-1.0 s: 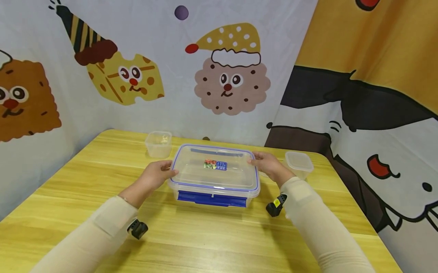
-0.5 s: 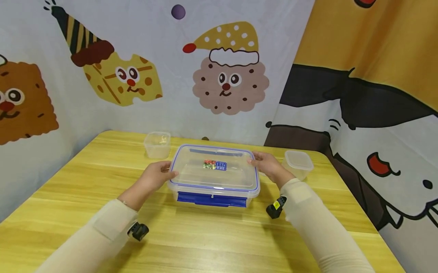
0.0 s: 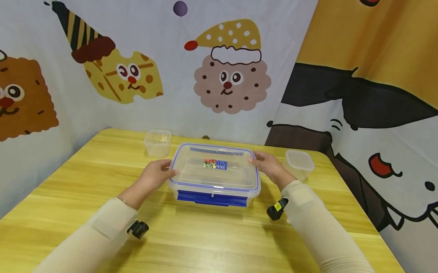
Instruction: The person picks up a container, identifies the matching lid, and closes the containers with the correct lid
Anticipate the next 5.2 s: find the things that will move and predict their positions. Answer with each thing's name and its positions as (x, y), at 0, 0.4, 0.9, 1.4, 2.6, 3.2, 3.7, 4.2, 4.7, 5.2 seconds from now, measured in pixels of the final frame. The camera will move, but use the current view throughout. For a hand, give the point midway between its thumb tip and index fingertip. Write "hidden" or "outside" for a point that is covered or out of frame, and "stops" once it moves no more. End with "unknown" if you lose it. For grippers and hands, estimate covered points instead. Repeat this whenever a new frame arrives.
left hand: (177, 166) (174, 165) (177, 165) (184, 180) (185, 193) (184, 193) (184, 192) (183, 191) stops
right hand: (252, 155) (255, 152) (261, 155) (257, 166) (243, 195) (242, 199) (242, 200) (241, 198) stops

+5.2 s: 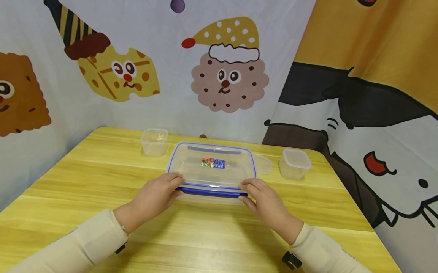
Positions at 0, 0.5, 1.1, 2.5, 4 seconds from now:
left hand: (184, 189) (183, 187) (184, 187) (172, 169) (169, 166)
right hand: (240, 194) (241, 193) (241, 193) (257, 156) (251, 158)

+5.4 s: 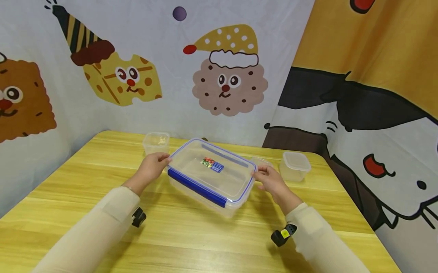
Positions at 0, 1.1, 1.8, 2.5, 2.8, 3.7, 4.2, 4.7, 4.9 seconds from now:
left hand: (170, 156) (172, 151) (166, 161) (178, 177) (180, 177) (178, 170) (175, 168) (179, 164) (181, 162)
right hand: (255, 171) (253, 177) (255, 161) (247, 160) (245, 164) (243, 171) (239, 179) (240, 184) (240, 185)

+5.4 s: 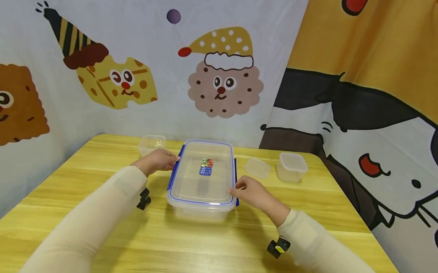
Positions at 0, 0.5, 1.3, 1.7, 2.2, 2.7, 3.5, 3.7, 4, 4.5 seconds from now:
left hand: (179, 160) (180, 158) (169, 169) (170, 181) (173, 186) (174, 185) (170, 183) (168, 181) (166, 179) (164, 174)
right hand: (234, 192) (230, 192) (244, 162) (243, 154) (240, 151) (235, 151) (235, 153) (237, 155) (240, 157) (243, 159)

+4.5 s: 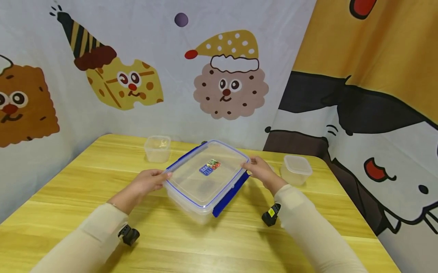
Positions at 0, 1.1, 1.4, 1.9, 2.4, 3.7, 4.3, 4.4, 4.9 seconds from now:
left hand: (169, 174) (173, 166) (173, 164) (165, 170) (169, 182) (174, 175) (175, 171) (176, 170) (180, 167)
right hand: (247, 161) (251, 174) (252, 175) (252, 169) (250, 168) (254, 179) (257, 185) (257, 186) (258, 188)

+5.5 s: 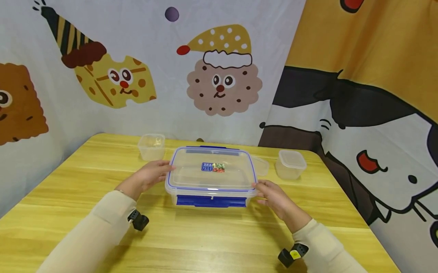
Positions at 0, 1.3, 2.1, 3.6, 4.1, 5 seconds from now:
left hand: (173, 164) (172, 168) (184, 188) (182, 194) (182, 193) (185, 189)
right hand: (256, 184) (260, 179) (250, 189) (247, 197) (246, 197) (245, 192)

